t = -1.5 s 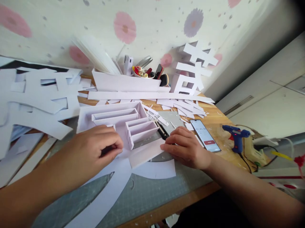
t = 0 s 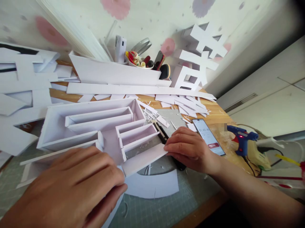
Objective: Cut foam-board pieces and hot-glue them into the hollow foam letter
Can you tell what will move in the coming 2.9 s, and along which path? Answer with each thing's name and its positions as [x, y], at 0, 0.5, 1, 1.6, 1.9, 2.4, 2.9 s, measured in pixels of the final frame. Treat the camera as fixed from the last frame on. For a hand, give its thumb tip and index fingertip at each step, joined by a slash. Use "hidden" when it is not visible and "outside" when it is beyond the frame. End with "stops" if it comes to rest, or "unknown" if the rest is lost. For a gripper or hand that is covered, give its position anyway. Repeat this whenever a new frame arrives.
short white foam strip: [144, 160] [145, 159] [146, 157] [146, 160] [146, 160] [147, 156] [148, 153]
right hand: [169, 154]/[165, 153] [171, 152]/[165, 153] [169, 149]/[164, 151] [165, 143]/[163, 147] [163, 142]/[163, 146] [166, 141]/[162, 138] [167, 137]/[160, 138]

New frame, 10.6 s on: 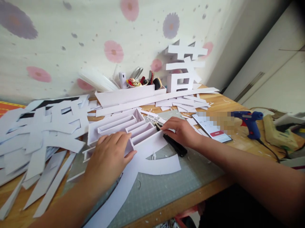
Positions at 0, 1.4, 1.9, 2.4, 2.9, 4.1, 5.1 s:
hollow white foam letter: [128, 144] [127, 148] [126, 147] [129, 148] [138, 157] [140, 164] [139, 162]
short white foam strip: [150, 145] [150, 143] [150, 143] [150, 143] [162, 154] stops
black utility knife: [175, 144] [175, 144] [175, 144] [175, 144] [175, 144] [175, 144] [177, 123]
left hand: [131, 148]/[131, 136] [86, 126]/[87, 125] [94, 128]/[91, 123] [96, 129]/[94, 122] [101, 133]/[102, 126] [99, 145]/[102, 147] [81, 127]/[87, 120]
right hand: [164, 130]/[161, 132] [184, 139]/[183, 138] [214, 100]/[213, 101] [223, 102]/[226, 104] [174, 147]/[173, 142] [173, 134]/[173, 133] [178, 127]/[177, 122]

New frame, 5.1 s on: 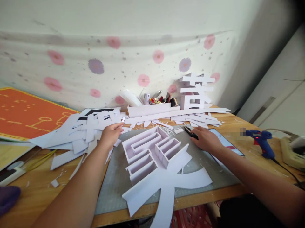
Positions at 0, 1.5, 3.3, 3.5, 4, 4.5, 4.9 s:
hollow white foam letter: [157, 165] [157, 165] hidden [153, 147] [155, 146] [152, 146] [157, 153]
short white foam strip: [179, 159] [180, 164] hidden [168, 136] [170, 136] [167, 136] [174, 144]
black utility knife: [192, 133] [197, 143] [196, 138] stops
left hand: [123, 128]/[125, 124] [137, 138]/[137, 138] unknown
right hand: [192, 137]/[191, 133] [174, 134]/[168, 128] [199, 139]/[195, 139] [198, 138]/[196, 139] [194, 139]/[198, 140] [220, 121]/[219, 123] [204, 123]/[202, 124]

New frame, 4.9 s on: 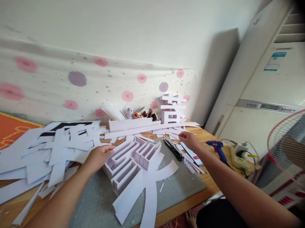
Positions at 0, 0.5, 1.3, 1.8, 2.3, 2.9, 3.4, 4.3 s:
hollow white foam letter: [138, 170] [138, 171] [138, 169] [145, 168] stops
long white foam strip: [152, 128] [152, 129] [148, 134] [176, 166] [177, 160] [176, 160] [176, 161] [184, 152]
left hand: [114, 150]/[115, 150] [110, 148]/[113, 149] [113, 143]/[112, 144] [112, 226]/[115, 211] [120, 212]/outside [118, 212]/[115, 223] [119, 212]/[114, 227] [137, 187]/[143, 181]
right hand: [179, 137]/[178, 137] [145, 134]/[144, 131] [172, 125]/[165, 123] [171, 147]/[162, 149] [170, 146]/[163, 145] [165, 150]/[163, 149] [160, 156]/[157, 155] [153, 163]/[153, 164]

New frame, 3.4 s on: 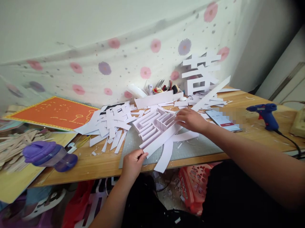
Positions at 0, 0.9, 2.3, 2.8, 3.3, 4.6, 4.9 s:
long white foam strip: [183, 120] [191, 113] [187, 116] [189, 117] [192, 111] [185, 118] [184, 118]
black utility knife: [198, 121] [198, 121] [202, 117] [191, 129] [188, 123] [173, 130] [173, 131]
left hand: [146, 153]/[145, 160] [155, 141]/[161, 138] [153, 143]/[158, 143] [156, 143]/[164, 136] [156, 142]/[162, 135] [154, 144]/[160, 139] [154, 144]/[159, 139]
right hand: [177, 122]/[175, 121] [171, 127]/[171, 128] [197, 108]/[204, 105] [184, 135]/[183, 131] [181, 135]/[181, 133] [170, 139]/[168, 136] [169, 138]/[167, 136]

